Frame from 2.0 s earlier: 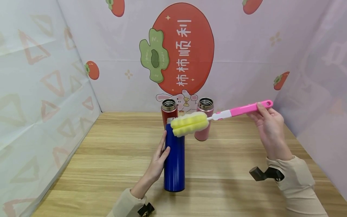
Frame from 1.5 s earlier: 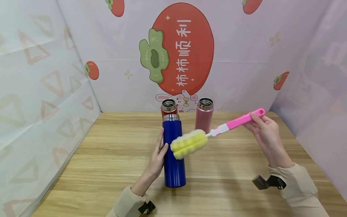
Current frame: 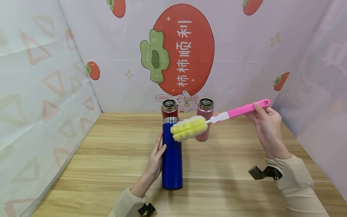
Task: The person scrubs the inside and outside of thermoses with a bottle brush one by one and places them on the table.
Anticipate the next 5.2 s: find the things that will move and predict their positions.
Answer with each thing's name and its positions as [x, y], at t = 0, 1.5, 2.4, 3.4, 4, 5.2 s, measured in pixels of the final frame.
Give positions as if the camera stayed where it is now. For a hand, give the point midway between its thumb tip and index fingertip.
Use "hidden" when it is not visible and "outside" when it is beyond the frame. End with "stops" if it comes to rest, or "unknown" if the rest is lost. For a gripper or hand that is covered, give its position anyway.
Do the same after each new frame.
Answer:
bottle brush with pink handle and yellow sponge: [221, 118] [222, 120] [216, 145] [220, 122] [223, 111] [230, 114]
right hand: [256, 103] [256, 105] [243, 118] [253, 99] [260, 93] [268, 98]

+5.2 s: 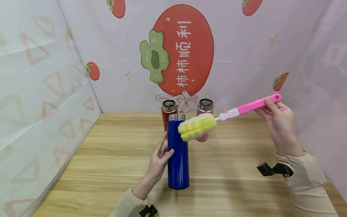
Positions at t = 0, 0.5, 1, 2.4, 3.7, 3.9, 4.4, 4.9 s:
blue thermos: [178, 153] [177, 152] [175, 150] [176, 156] [165, 144] [160, 140] [154, 132] [150, 131]
bottle brush with pink handle and yellow sponge: [229, 115] [224, 131] [219, 147] [226, 113] [231, 128] [229, 133] [225, 140] [220, 142]
left hand: [169, 141] [168, 140] [167, 139] [167, 143] [155, 135] [150, 132] [142, 127] [138, 126]
right hand: [267, 98] [255, 109] [246, 119] [263, 98] [267, 115] [264, 119] [258, 125] [251, 127]

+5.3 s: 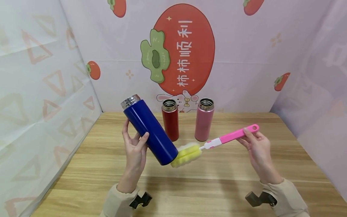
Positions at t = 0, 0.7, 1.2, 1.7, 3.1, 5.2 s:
blue thermos: [150, 131] [149, 130] [148, 131] [149, 133] [149, 132] [139, 125]
bottle brush with pink handle and yellow sponge: [215, 143] [211, 148] [219, 146] [222, 144] [211, 152] [257, 151]
right hand: [246, 131] [243, 134] [252, 132] [254, 131] [245, 138] [295, 143]

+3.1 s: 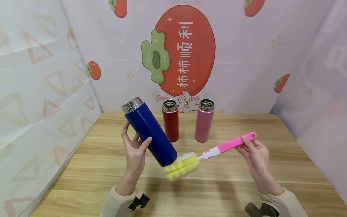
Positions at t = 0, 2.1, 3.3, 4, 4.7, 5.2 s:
blue thermos: [150, 133] [140, 126] [137, 130] stops
bottle brush with pink handle and yellow sponge: [211, 153] [257, 153] [256, 152] [255, 148] stops
left hand: [139, 131] [136, 123] [129, 130] [135, 138] [158, 130] [164, 122]
right hand: [245, 139] [295, 144] [295, 144] [294, 139] stops

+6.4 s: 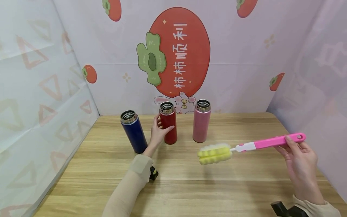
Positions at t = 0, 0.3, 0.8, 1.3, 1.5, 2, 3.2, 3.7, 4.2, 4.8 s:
red thermos: [169, 124] [171, 128] [175, 136] [180, 145] [181, 150] [181, 156] stops
bottle brush with pink handle and yellow sponge: [251, 146] [251, 142] [252, 130] [254, 118] [251, 113] [236, 112] [187, 97] [180, 109] [180, 122] [181, 139]
left hand: [167, 120] [170, 124] [174, 132] [179, 142] [180, 146] [180, 152] stops
right hand: [290, 137] [291, 133] [294, 120] [300, 106] [297, 99] [280, 94] [189, 65] [178, 83] [177, 100] [179, 128]

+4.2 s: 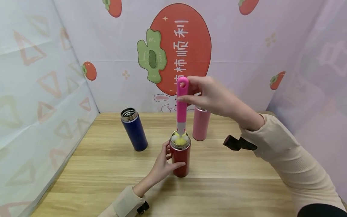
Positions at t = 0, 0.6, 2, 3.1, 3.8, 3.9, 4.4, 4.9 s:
red thermos: [181, 155] [181, 155] [164, 157] [157, 160] [165, 158] [165, 158] [163, 157] [157, 157]
bottle brush with pink handle and yellow sponge: [182, 121] [182, 137] [205, 145] [212, 145] [201, 147] [201, 147] [201, 146] [216, 141]
left hand: [179, 151] [178, 151] [171, 158] [166, 160] [174, 158] [174, 158] [171, 157] [165, 157]
right hand: [179, 98] [180, 127] [239, 133] [247, 134] [220, 142] [221, 141] [234, 133] [252, 129]

